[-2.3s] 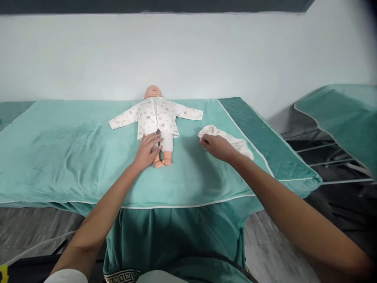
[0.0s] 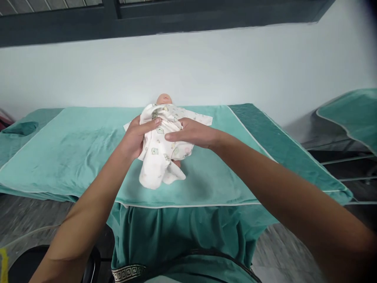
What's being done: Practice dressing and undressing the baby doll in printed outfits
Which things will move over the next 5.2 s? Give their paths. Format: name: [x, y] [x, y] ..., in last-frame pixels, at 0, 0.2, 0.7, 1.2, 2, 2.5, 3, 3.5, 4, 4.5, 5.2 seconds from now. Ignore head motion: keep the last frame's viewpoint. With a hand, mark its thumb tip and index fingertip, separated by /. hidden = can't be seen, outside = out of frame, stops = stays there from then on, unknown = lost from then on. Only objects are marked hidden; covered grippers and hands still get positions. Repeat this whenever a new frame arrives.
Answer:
white printed baby pants: [161, 146] [165, 144] [163, 145] [172, 159] [176, 166] [175, 155] [173, 151] [171, 141] [173, 140] [175, 141] [177, 159]
left hand: [164, 121]/[166, 117] [168, 135]/[170, 129] [165, 128]/[166, 126] [176, 140]/[175, 139] [184, 161]/[185, 157] [173, 143]/[175, 142] [175, 139]/[172, 139] [172, 124]/[168, 129] [171, 135]/[169, 134] [173, 143]/[171, 140] [169, 159]/[170, 157]
right hand: [164, 132]/[162, 136] [171, 113]/[165, 119] [165, 127]/[160, 130] [179, 146]/[180, 149] unknown

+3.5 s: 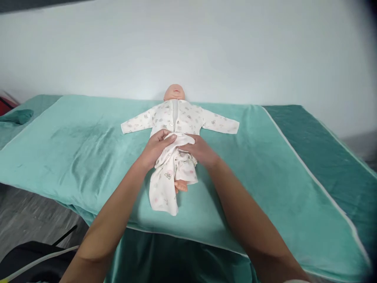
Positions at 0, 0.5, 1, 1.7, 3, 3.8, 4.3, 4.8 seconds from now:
white printed baby pants: [172, 167] [174, 167] [177, 169] [179, 197] [170, 180] [166, 166] stops
left hand: [178, 135]/[172, 139] [175, 152]/[172, 146] [177, 165]/[174, 156] [167, 192]/[170, 184] [155, 165]/[150, 166] [155, 139]/[152, 141] [152, 165]/[150, 174] [149, 157]/[149, 160]
right hand: [174, 146]/[174, 143] [178, 145]/[183, 144] [175, 153]/[180, 149] [174, 171]/[177, 173] [169, 175]/[174, 169] [170, 156]/[168, 157] [171, 150]/[176, 153] [174, 154]/[178, 155]

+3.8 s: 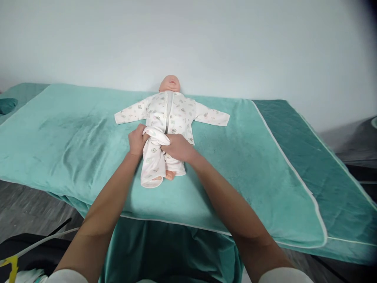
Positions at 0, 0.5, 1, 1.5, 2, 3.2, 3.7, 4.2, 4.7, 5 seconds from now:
left hand: [148, 130]/[145, 132] [145, 155]/[143, 164] [143, 148]/[142, 151] [143, 147]/[140, 159] [143, 150]/[142, 157] [126, 121]/[125, 124] [119, 131]/[118, 125] [145, 142]/[147, 139] [146, 142]/[145, 143] [145, 144]/[144, 143]
right hand: [162, 146]/[161, 147] [163, 140]/[168, 143] [166, 144]/[169, 144] [169, 140]/[171, 141] [160, 146]/[162, 142] [192, 122]/[195, 126] [211, 132]/[213, 140] [179, 154]/[182, 148] [179, 145]/[185, 144] [181, 145]/[186, 145]

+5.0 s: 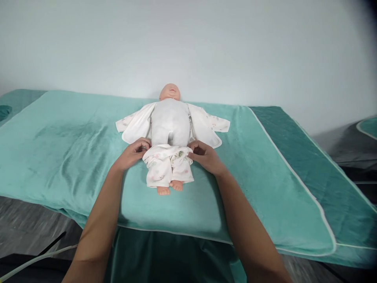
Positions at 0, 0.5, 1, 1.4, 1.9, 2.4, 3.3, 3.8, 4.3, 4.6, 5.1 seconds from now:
white printed baby pants: [169, 165] [169, 165] [169, 165] [169, 161] [167, 151] [166, 153] [169, 151] stops
left hand: [150, 153]/[149, 152] [150, 147]/[150, 152] [151, 154]/[149, 154] [152, 141]/[150, 143] [148, 124]/[145, 125] [154, 134]/[153, 132] [150, 129]/[150, 131] [155, 128]/[151, 131] [153, 124]/[150, 123] [158, 126]/[157, 123] [151, 116]/[145, 118]
right hand: [188, 154]/[192, 153] [187, 152]/[191, 153] [189, 152]/[195, 154] [192, 144]/[190, 141] [186, 127]/[188, 132] [185, 142]/[187, 139] [187, 130]/[189, 131] [187, 128]/[187, 123] [184, 123]/[186, 122] [189, 126]/[186, 121] [185, 121]/[187, 122]

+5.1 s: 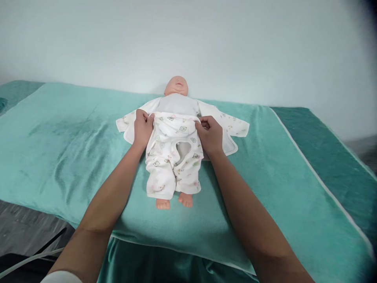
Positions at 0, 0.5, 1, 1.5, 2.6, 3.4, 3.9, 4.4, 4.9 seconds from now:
left hand: [155, 115]/[148, 118] [161, 119]/[156, 120] [163, 120]/[165, 126] [162, 123]/[162, 125] [160, 122]/[164, 123] [161, 122]/[163, 123] [159, 118]/[164, 121] [160, 120]/[165, 121] [161, 119]/[160, 115]

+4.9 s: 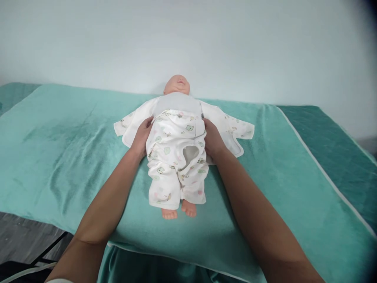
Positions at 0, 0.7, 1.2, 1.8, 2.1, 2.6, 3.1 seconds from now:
left hand: [161, 123]/[160, 118] [160, 119]/[164, 115] [159, 118]/[164, 116] [160, 114]/[166, 114] [158, 116]/[156, 112] [168, 122]/[163, 121] [160, 98]/[150, 106]
right hand: [189, 125]/[191, 123] [190, 118]/[189, 120] [185, 122]/[184, 121] [191, 118]/[195, 120] [198, 117]/[202, 114] [186, 129]/[192, 125] [179, 99]/[183, 99]

